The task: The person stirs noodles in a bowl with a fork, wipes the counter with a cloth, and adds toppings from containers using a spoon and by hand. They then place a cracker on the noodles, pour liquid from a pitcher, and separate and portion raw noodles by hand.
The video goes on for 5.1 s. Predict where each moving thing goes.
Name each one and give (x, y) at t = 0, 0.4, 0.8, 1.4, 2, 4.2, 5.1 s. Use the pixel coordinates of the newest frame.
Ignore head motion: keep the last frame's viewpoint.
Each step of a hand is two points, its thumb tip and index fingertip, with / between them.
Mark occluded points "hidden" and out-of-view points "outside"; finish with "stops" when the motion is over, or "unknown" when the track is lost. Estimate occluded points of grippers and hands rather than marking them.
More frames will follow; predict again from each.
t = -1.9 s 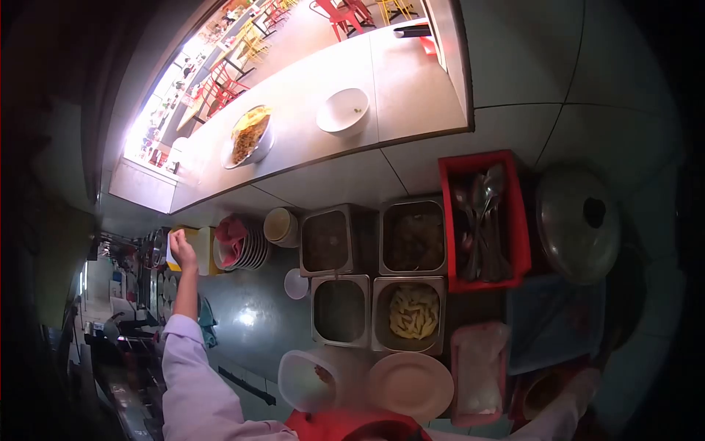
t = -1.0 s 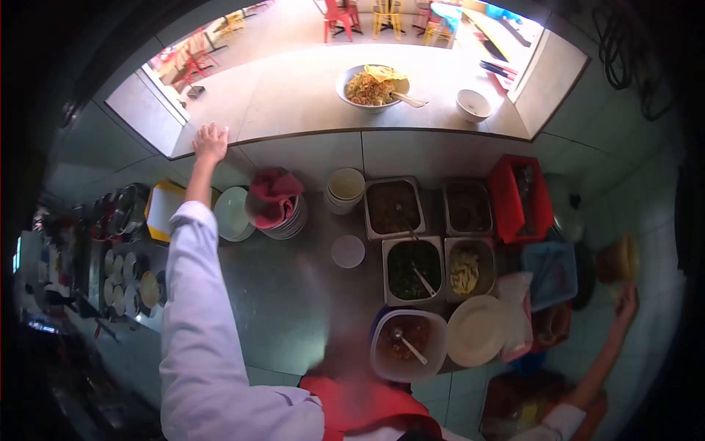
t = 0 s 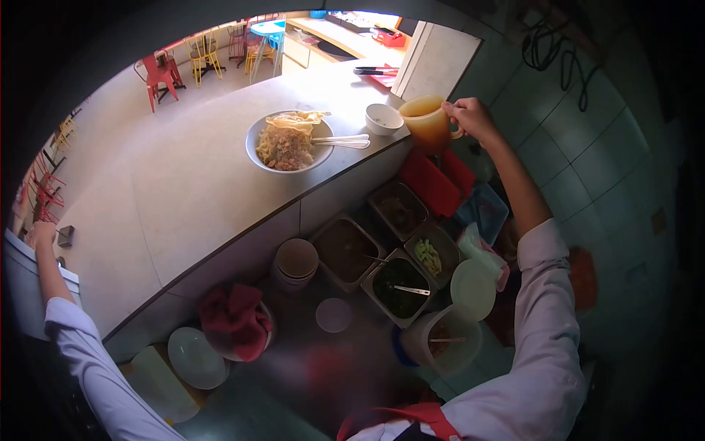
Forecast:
yellow plastic pitcher: (427, 123) (425, 125) (428, 128) (428, 127) (430, 128) (528, 217) (509, 222)
left hand: (42, 226)/(38, 231) (56, 235)/(53, 242) (57, 238)/(55, 244) (59, 245)/(56, 246) (80, 243)/(66, 232) (384, 440)/(380, 438) outside
right hand: (444, 105)/(453, 120) (437, 103)/(448, 116) (441, 107)/(453, 120) (441, 107)/(452, 121) (441, 101)/(455, 115) (537, 223)/(532, 229) (596, 202)/(609, 194)

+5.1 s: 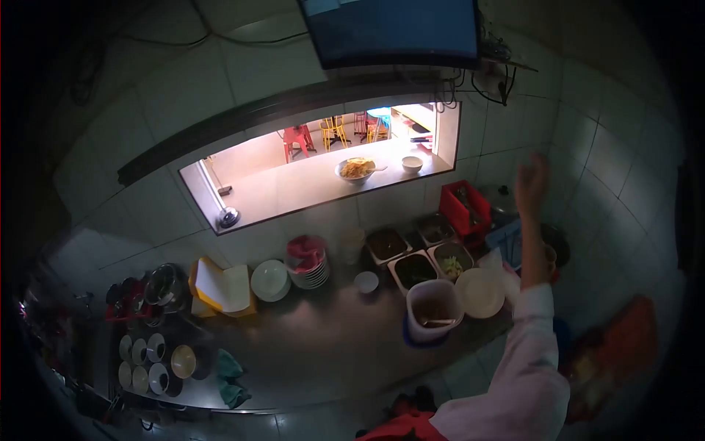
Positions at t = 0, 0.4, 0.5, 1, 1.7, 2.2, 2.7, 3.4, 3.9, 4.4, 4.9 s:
green cloth: (230, 377) (230, 377) (230, 377) (230, 377) (227, 380) (227, 360) stops
pink cloth: (306, 251) (306, 251) (306, 251) (306, 251) (306, 251) (298, 247) (278, 262) (266, 266) (247, 314) (270, 354) (208, 307)
white bowl: (270, 280) (270, 280) (270, 280) (270, 280) (270, 280) (270, 280) (270, 280) (252, 280) (245, 325) (256, 334) (256, 358)
left hand: (302, 411)/(303, 411) (277, 400)/(280, 398) (275, 398)/(279, 396) (258, 400)/(263, 398) outside outside (235, 430)/(241, 435) (240, 328)/(247, 331) (235, 326)/(244, 324) (252, 343)/(256, 341) (258, 363)/(264, 366)
right hand: (523, 167)/(532, 155) (330, 59)/(324, 39) (306, 46)/(302, 26) (267, 107)/(267, 96) (226, 385)/(220, 369) (304, 251)/(309, 246) (253, 277)/(260, 272) (257, 290)/(250, 282) (254, 336)/(245, 331) (264, 339)/(261, 339) (219, 282)/(221, 276)

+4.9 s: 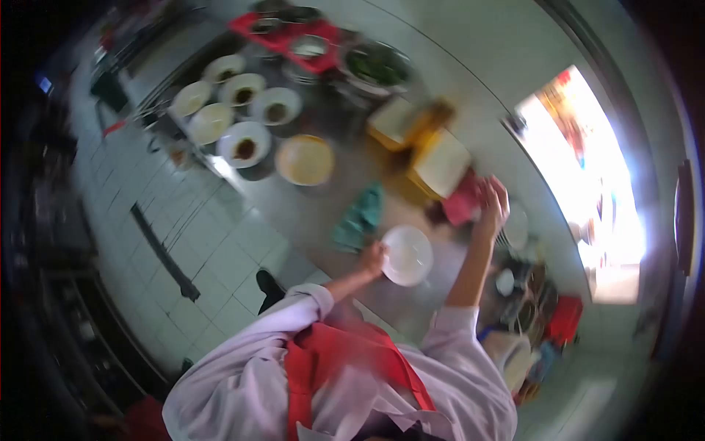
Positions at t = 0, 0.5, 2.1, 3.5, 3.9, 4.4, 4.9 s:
pink cloth: (462, 200) (377, 186) hidden hidden hidden hidden hidden
white bowl: (405, 255) (341, 252) hidden hidden hidden hidden hidden
clear plastic noodle bag: hidden hidden (131, 16) (147, 12) (143, 11) (129, 11) (126, 20)
left hand: (389, 248)/(383, 249) (217, 189)/(227, 184) (89, 159)/(91, 161) (103, 74)/(105, 77) (103, 81)/(105, 85) (111, 25)/(115, 22) (121, 26)/(121, 26)
right hand: (489, 186)/(490, 177) (291, 152)/(291, 145) (105, 73)/(110, 67) (157, 6)/(159, 4) (152, 6)/(155, 3) (131, 12)/(134, 14) (131, 24)/(132, 24)

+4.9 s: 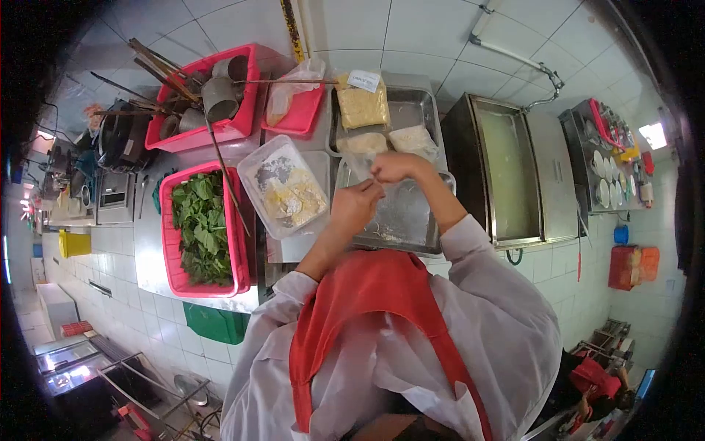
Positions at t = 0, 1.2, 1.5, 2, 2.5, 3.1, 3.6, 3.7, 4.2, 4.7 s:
clear plastic noodle bag: (361, 169) (364, 126) (363, 113) stops
bundle of raw noodles: hidden (400, 222) (402, 215) (395, 207) (401, 204) (401, 203) (401, 205) (408, 204) (401, 206) (408, 210)
left hand: (378, 195)/(377, 194) (389, 155)/(359, 127) (395, 167)/(392, 142) (388, 213)/(386, 198) (392, 212)/(393, 205) (387, 217)/(391, 202) (387, 207)/(392, 192) (377, 205)/(381, 193) (372, 206)/(375, 191) (403, 213)/(405, 187)
right hand: (375, 168)/(370, 167) (406, 220)/(413, 212) (405, 219)/(413, 213) (403, 225)/(408, 207) (404, 211)/(412, 195) (411, 210)/(422, 198) (415, 201)/(422, 185) (427, 201)/(433, 182) (418, 216)/(423, 205) (416, 214)/(426, 206)

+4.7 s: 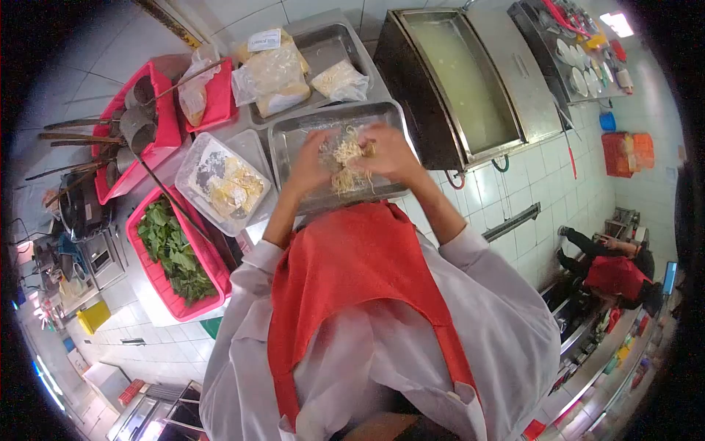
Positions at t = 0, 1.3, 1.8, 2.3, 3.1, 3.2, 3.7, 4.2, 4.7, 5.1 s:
bundle of raw noodles: (348, 158) (350, 142) (367, 170) (378, 143) (301, 125) (298, 119) (234, 79) (291, 126) (309, 146) (306, 146)
long-handled noodle strainer: (137, 130) (137, 130) (137, 130) (137, 130) (139, 119) (138, 115) (174, 95) (299, 123) (311, 141) (306, 140)
left hand: (344, 163)/(337, 134) (348, 151)/(346, 135) (362, 160)/(360, 155) (209, 199)/(212, 200) (126, 170)/(119, 159) (110, 156)/(109, 146) (86, 83)/(94, 86) (251, 67)/(246, 63) (278, 91)/(274, 96) (263, 109)/(261, 113)
right hand: (356, 159)/(366, 146) (350, 156)/(355, 135) (370, 172)/(372, 149) (375, 144)/(376, 127) (291, 119)/(291, 105) (289, 114)/(289, 100) (228, 70)/(233, 45) (328, 112)/(319, 82) (350, 137)/(349, 125) (369, 175)/(371, 166)

